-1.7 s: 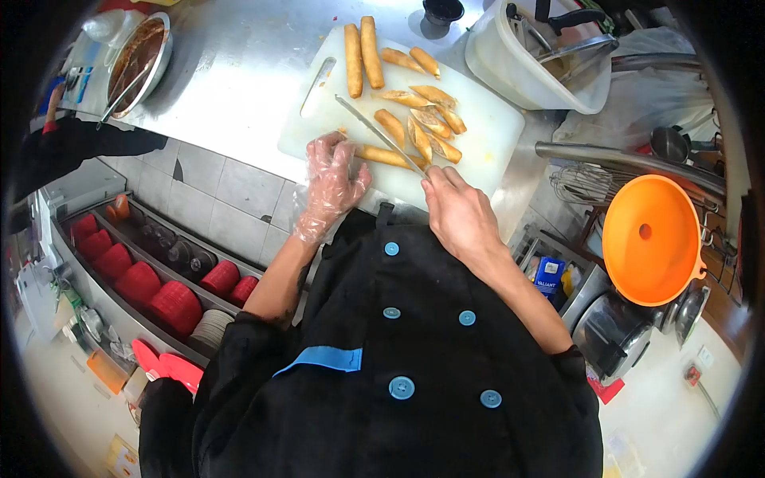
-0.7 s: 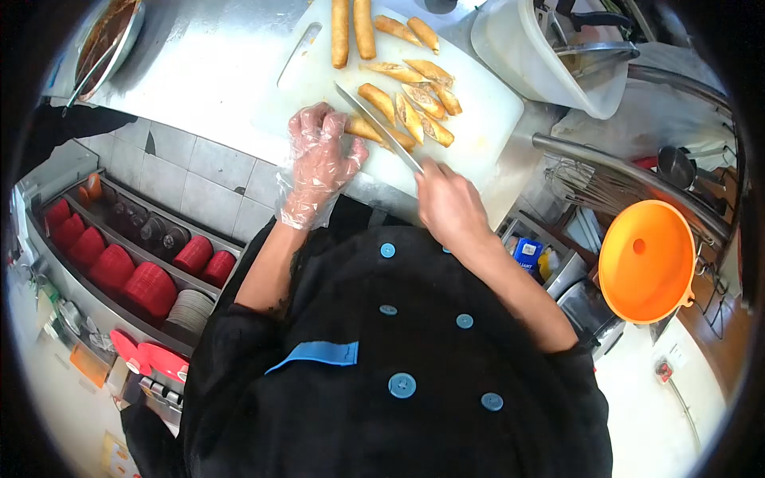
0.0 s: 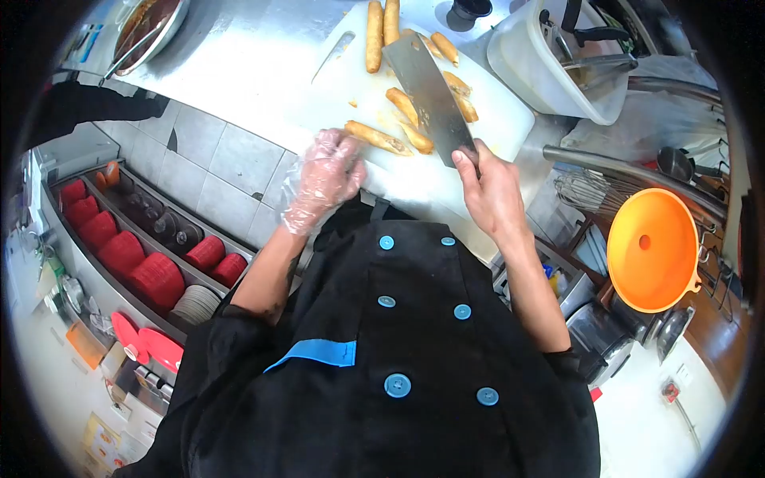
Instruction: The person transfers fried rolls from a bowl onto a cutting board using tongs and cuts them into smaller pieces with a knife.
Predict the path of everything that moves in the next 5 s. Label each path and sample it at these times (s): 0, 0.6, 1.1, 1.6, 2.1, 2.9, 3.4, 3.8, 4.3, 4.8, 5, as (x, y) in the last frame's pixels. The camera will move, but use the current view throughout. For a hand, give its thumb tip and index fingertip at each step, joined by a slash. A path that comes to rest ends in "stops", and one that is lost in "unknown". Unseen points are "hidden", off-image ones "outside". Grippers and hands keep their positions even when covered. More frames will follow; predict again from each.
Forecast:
steel cleaver with dark handle: (433, 100) (394, 124) (394, 113) (375, 120) (378, 106) (425, 136) (499, 180) (506, 184) (511, 168) (505, 170) (499, 166)
pile of cut fried roll pieces: (452, 98) (452, 98) (452, 98) (452, 98) (452, 98) (452, 98) (449, 103) (443, 99) (431, 100) stops
left hand: (344, 156)/(354, 145) (303, 133)/(309, 139) (357, 152)/(358, 130) (360, 133)/(363, 117) (363, 133)/(366, 117) (357, 157)/(360, 127) (443, 122)/(407, 86) (423, 118)/(392, 88) (339, 135)/(328, 121) (622, 109)/(635, 101) (592, 72)/(597, 65)
right hand: (457, 153)/(466, 157) (418, 174)/(426, 175) (417, 166)/(426, 167) (403, 170)/(412, 173) (403, 158)/(413, 164) (448, 177)/(454, 178) (503, 224)/(502, 222) (512, 225)/(510, 223) (512, 208)/(506, 209) (507, 207)/(504, 208) (503, 208)/(500, 206)

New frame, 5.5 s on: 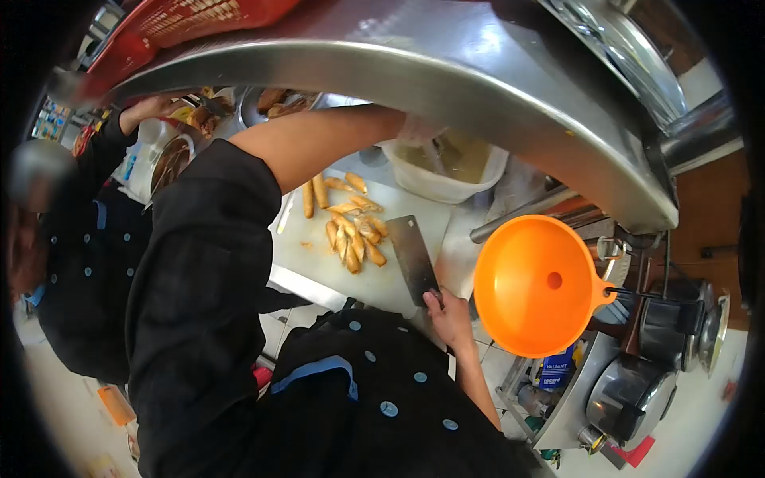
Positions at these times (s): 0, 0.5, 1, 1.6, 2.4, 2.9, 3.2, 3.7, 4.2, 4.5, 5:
steel cleaver with dark handle: (414, 262) (430, 258) (419, 252) (416, 256) (420, 256) (425, 243) (420, 225) (417, 232) stops
metal tongs: (433, 153) (419, 197) (383, 308) (400, 321) (326, 319) (321, 312) (291, 296) (255, 249) (243, 230) (285, 206) (287, 193)
white plastic cutting board: (359, 241) (359, 241) (359, 241) (359, 241) (359, 241) (359, 241) (359, 241) (359, 241) (338, 236) (346, 237) (346, 237)
left hand: (434, 136)/(435, 112) (403, 246)/(363, 222) (366, 348)/(340, 331) (394, 365)/(366, 344) (330, 350)/(312, 346) (327, 351)/(310, 344) (299, 333)/(293, 330) (258, 275)/(268, 279) (244, 256)/(253, 257) (261, 225)/(260, 226) (261, 201)/(244, 207)
right hand: (425, 294)/(431, 293) (433, 287)/(435, 290) (428, 291)/(430, 297) (431, 294)/(432, 297) (433, 292)/(436, 291) (435, 290)/(440, 283) (424, 278)/(435, 256) (355, 284)/(356, 265) (300, 289)/(297, 282) (423, 218)/(426, 217) (417, 295)/(430, 271)

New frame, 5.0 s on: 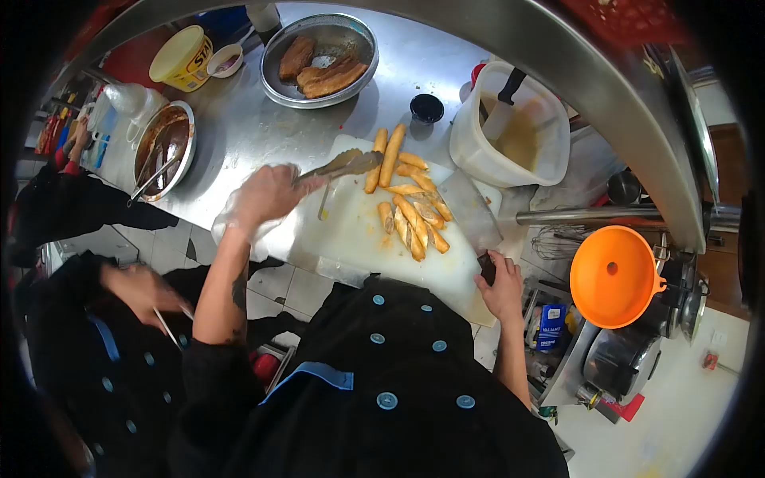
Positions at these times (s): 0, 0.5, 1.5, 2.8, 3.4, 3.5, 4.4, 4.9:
steel cleaver with dark handle: (471, 215) (479, 222) (405, 254) (381, 234) (388, 236) (374, 211) (371, 214) (363, 217)
metal tongs: (332, 170) (445, 137) (494, 119) stops
fried roll: (375, 160) (373, 167) (368, 181) (374, 230) (364, 224) (365, 224) (355, 225) (351, 221)
left hand: (323, 182)/(287, 189) (439, 170)/(403, 154) (355, 174)/(368, 166) (357, 233)/(355, 217) (357, 230)/(356, 213) (357, 231)/(357, 214) (322, 235)/(322, 229) (344, 226)/(344, 216)
right hand: (480, 277)/(492, 253) (482, 283)/(494, 264) (437, 292)/(439, 278) (406, 284)/(416, 276) (402, 273)/(414, 269) (394, 260)/(405, 256) (387, 266)/(399, 259) (377, 271)/(389, 265)

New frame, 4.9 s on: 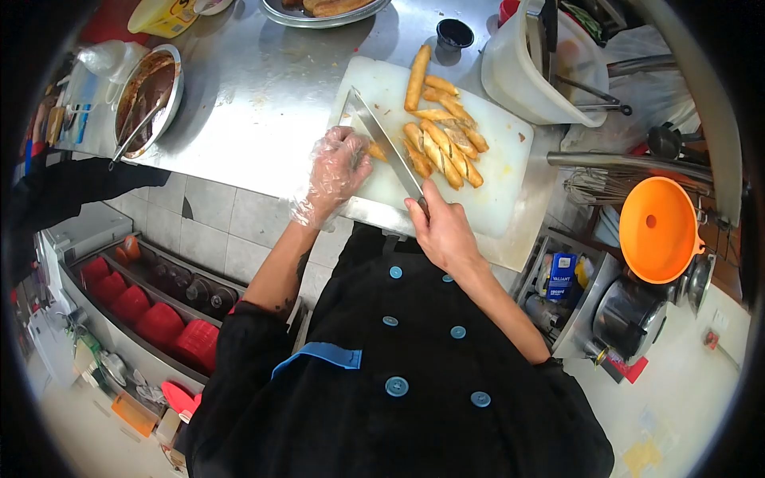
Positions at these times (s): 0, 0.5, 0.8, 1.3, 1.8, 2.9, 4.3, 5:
steel cleaver with dark handle: (386, 146) (384, 142) (388, 127) (379, 180) (411, 165) (414, 137) (392, 131) (377, 137)
fried roll: (417, 78) (417, 78) (417, 78) (417, 78) (410, 73) (387, 152) (377, 145) (359, 137)
left hand: (364, 156)/(365, 144) (366, 161)/(366, 144) (364, 156)/(360, 136) (301, 103)/(301, 95) (414, 70)/(398, 57) (375, 161)/(372, 139) (378, 161)/(377, 129) (335, 147)/(334, 135)
right hand: (409, 205)/(423, 199) (400, 198)/(413, 195) (406, 169)/(418, 168) (413, 229)/(424, 222) (426, 210)/(437, 204) (433, 197)/(449, 202) (406, 186)/(418, 180) (396, 197)/(411, 196)

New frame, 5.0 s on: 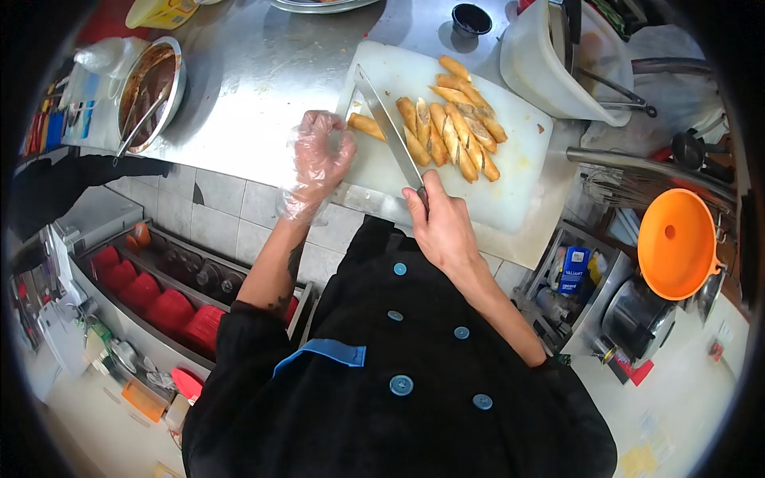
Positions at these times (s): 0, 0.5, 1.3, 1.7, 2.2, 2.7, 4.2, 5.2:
steel cleaver with dark handle: (388, 129) (390, 134) (470, 114) (542, 180) (528, 133) (513, 108) hidden hidden
pile of cut fried roll pieces: (457, 125) (457, 125) (457, 125) (457, 125) (448, 126) (448, 124) (449, 172) hidden
left hand: (344, 138)/(342, 126) (366, 135)/(360, 117) (325, 144)/(314, 115) (359, 156)/(366, 153) (450, 81)/(457, 53) (441, 85)/(452, 57) (400, 200)/(388, 179) (385, 398)/(383, 395)
right hand: (407, 193)/(423, 192) (411, 201)/(425, 199) (484, 185)/(486, 187) (556, 216)/(549, 223) (555, 161)/(552, 163) (545, 133)/(542, 137) (518, 121)/(523, 110) (314, 435)/(307, 429)

